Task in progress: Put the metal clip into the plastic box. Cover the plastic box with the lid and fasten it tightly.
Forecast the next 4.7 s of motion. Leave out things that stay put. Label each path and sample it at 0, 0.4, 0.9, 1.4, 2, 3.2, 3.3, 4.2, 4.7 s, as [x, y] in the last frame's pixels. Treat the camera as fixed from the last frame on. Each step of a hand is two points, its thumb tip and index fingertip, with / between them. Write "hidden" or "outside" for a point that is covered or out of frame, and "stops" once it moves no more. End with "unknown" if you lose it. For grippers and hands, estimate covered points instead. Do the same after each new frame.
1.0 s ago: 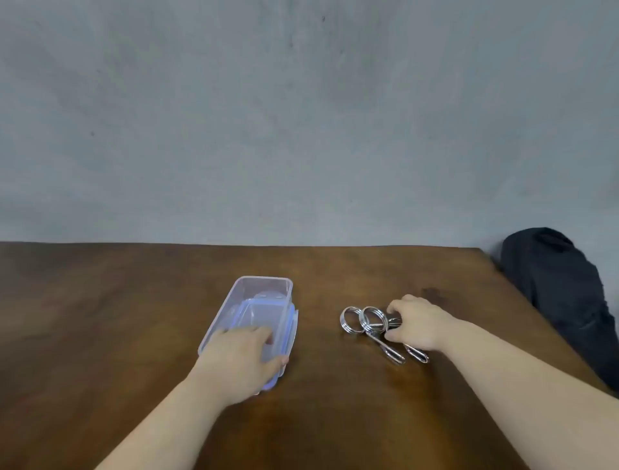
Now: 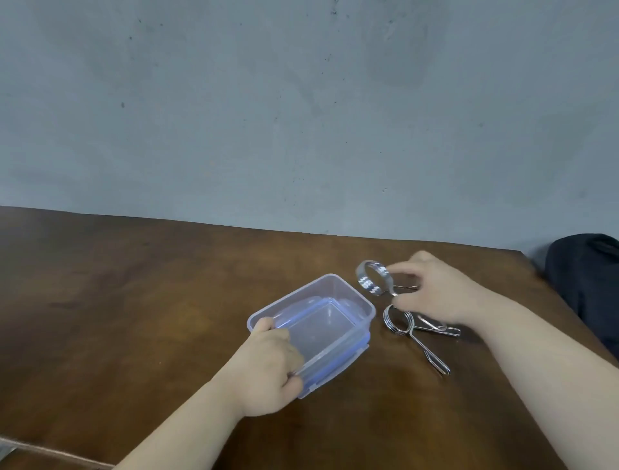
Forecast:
clear plastic box: [312, 327] [327, 338] [324, 334] [331, 334] [341, 337] [335, 340] [339, 339] [395, 285] [373, 326]
clear lid with blue rim: [317, 347] [330, 361] [326, 354] [337, 354] [337, 354] [337, 354] [337, 354] [342, 365] [341, 374]
metal spring clip: [391, 289] [328, 337] [316, 344] [324, 345] [324, 345] [324, 345] [324, 345] [376, 295] [355, 345]
metal spring clip: [413, 329] [413, 329] [413, 329] [413, 329] [418, 304] [343, 339] [342, 338] [399, 288] [375, 333]
left hand: [292, 370]/[273, 377] [288, 377]/[277, 378] [287, 366]/[281, 378] [288, 363]/[280, 376] [298, 369]/[284, 374] [300, 371]/[287, 376] [300, 371]/[286, 376] [300, 370]/[293, 380] [301, 304]/[295, 317]
right hand: [393, 302]/[377, 277] [338, 345]/[324, 335] [324, 355]/[308, 339] [407, 336]/[415, 301] [426, 328]/[430, 306] [352, 366]/[371, 359] [354, 376]/[379, 368] [409, 309]/[436, 316] [393, 350]/[396, 358]

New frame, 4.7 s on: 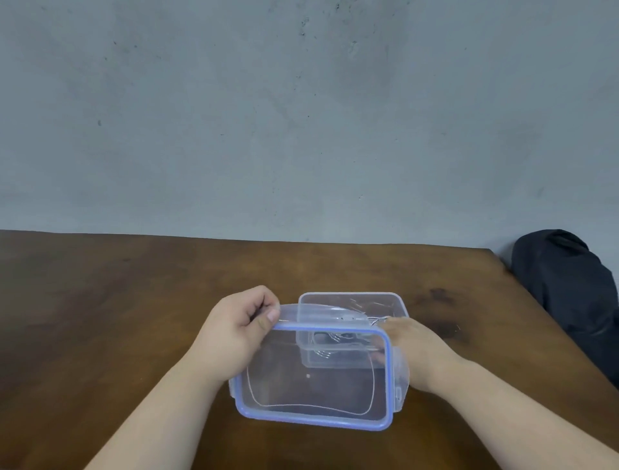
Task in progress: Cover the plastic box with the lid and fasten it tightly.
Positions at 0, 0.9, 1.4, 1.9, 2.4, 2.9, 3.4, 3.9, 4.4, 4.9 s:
clear lid with blue rim: [316, 372] [354, 312] [352, 318] [355, 317] stops
metal spring clip: [335, 347] [338, 333] [338, 333] [338, 333] hidden hidden hidden hidden hidden hidden
metal spring clip: [354, 334] [361, 324] stops
left hand: [277, 308]/[272, 322] [309, 296]/[302, 285] [301, 301]/[313, 305] [315, 308]/[325, 302] [353, 324]/[330, 279] [345, 357]/[353, 289] [333, 369]/[356, 291] [356, 352]/[363, 300] [353, 355]/[362, 299] [350, 358]/[353, 293]
right hand: [371, 350]/[374, 356] [401, 289]/[406, 306] [401, 295]/[398, 314] [399, 301]/[390, 310] [390, 301]/[407, 280] [375, 357]/[360, 285] [390, 369]/[363, 288] [383, 366]/[366, 297] [380, 365]/[370, 288] [375, 361]/[364, 289]

